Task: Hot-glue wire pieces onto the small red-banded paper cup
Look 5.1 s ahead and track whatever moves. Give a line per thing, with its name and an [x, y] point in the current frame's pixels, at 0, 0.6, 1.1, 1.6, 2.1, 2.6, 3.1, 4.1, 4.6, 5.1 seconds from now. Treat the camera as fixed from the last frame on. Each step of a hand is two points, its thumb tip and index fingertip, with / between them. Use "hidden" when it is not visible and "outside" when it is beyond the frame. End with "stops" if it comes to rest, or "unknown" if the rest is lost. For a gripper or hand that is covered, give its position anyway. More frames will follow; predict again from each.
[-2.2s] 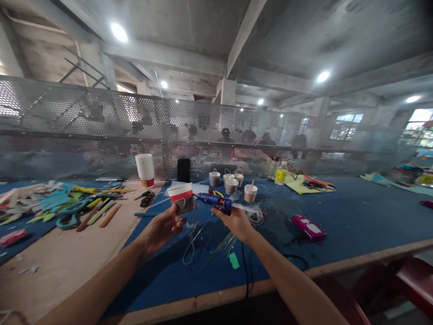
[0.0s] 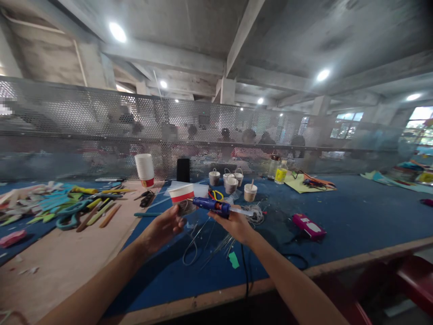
blue hot glue gun: [214, 207] [216, 203] [220, 197] [217, 200] [213, 212] [210, 213] [205, 214] stops
left hand: [180, 208]/[183, 209] [178, 205]/[185, 204] [177, 205]/[186, 201] [182, 208]/[186, 201] [183, 208]/[189, 199] [184, 206]/[187, 196] [187, 207]/[192, 200] [193, 212]/[195, 204] stops
right hand: [211, 215]/[211, 213] [211, 211]/[215, 215] [214, 205]/[219, 213] [216, 205]/[222, 214] [213, 214]/[222, 215] [191, 208]/[196, 206] [203, 198]/[203, 202] [201, 202]/[202, 206] stops

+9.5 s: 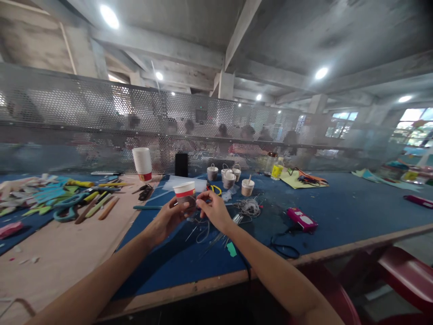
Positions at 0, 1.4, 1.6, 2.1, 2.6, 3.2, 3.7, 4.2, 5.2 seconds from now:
blue hot glue gun: hidden [211, 209] [215, 189] [215, 185] [209, 198] stops
thin gray looped wire: [201, 231] [188, 234] stops
left hand: [190, 204]/[192, 196] [182, 199]/[180, 197] [181, 199]/[178, 197] [183, 200]/[185, 194] stops
right hand: [198, 200]/[199, 199] [214, 210]/[223, 216] [218, 194]/[223, 198] [212, 196]/[211, 197] [205, 207]/[207, 205] [205, 207]/[208, 205] stops

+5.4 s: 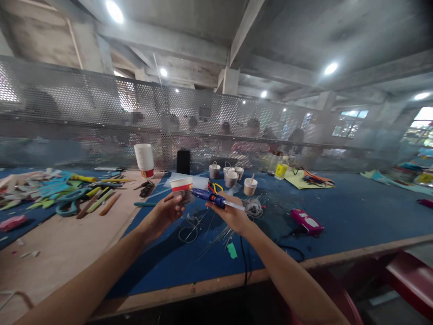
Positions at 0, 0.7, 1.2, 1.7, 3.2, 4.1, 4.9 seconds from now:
blue hot glue gun: [210, 197] [211, 196] [211, 196] [212, 196] [225, 182] [213, 203] hidden
right hand: [208, 205]/[212, 203] [209, 203]/[213, 202] [209, 203]/[214, 202] [210, 203]/[215, 203] [221, 188]/[224, 191] [214, 205]/[223, 211] [188, 202]/[192, 199]

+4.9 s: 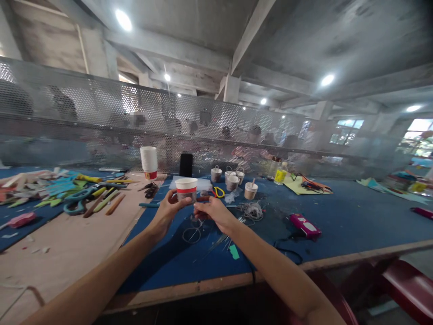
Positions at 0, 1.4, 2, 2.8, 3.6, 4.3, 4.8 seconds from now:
small red-banded paper cup: [187, 190] [194, 196] [195, 197] stops
left hand: [191, 199]/[185, 191] [195, 204]/[195, 195] [195, 204]/[197, 195] [193, 203]/[199, 196] [194, 202]/[196, 200] [199, 206]/[199, 201] [197, 206]/[199, 200]
right hand: [193, 204]/[196, 201] [206, 197]/[207, 200] [206, 197]/[207, 201] [207, 198]/[207, 200] [209, 196]/[210, 200] [204, 199]/[206, 203] [206, 198]/[208, 202]

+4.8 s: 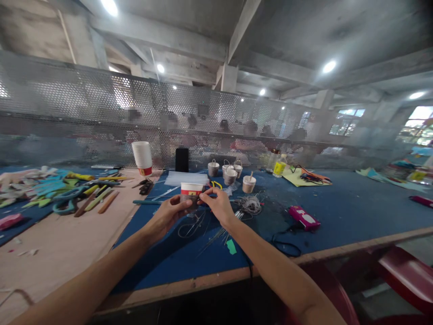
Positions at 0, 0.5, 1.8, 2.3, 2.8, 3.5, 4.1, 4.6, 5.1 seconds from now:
small red-banded paper cup: [191, 195] [191, 195] [192, 195] [192, 194] [188, 193] [181, 193] [179, 191] stops
blue hot glue gun: [206, 204] [206, 204] [206, 204] [206, 204] [206, 204] [210, 201] [212, 200] [217, 190] [226, 180]
left hand: [192, 202]/[194, 195] [191, 201]/[195, 195] [189, 200]/[192, 194] [189, 199]/[193, 196] [188, 198]/[192, 192] [185, 198]/[190, 195] [182, 198]/[185, 187] [182, 196]/[189, 187] [183, 197]/[185, 191]
right hand: [201, 194]/[203, 197] [201, 194]/[204, 196] [202, 193]/[204, 197] [203, 192]/[205, 196] [201, 192]/[201, 196] [190, 206]/[190, 212] [217, 203]/[225, 206] [220, 196]/[225, 202] [224, 186]/[225, 190]

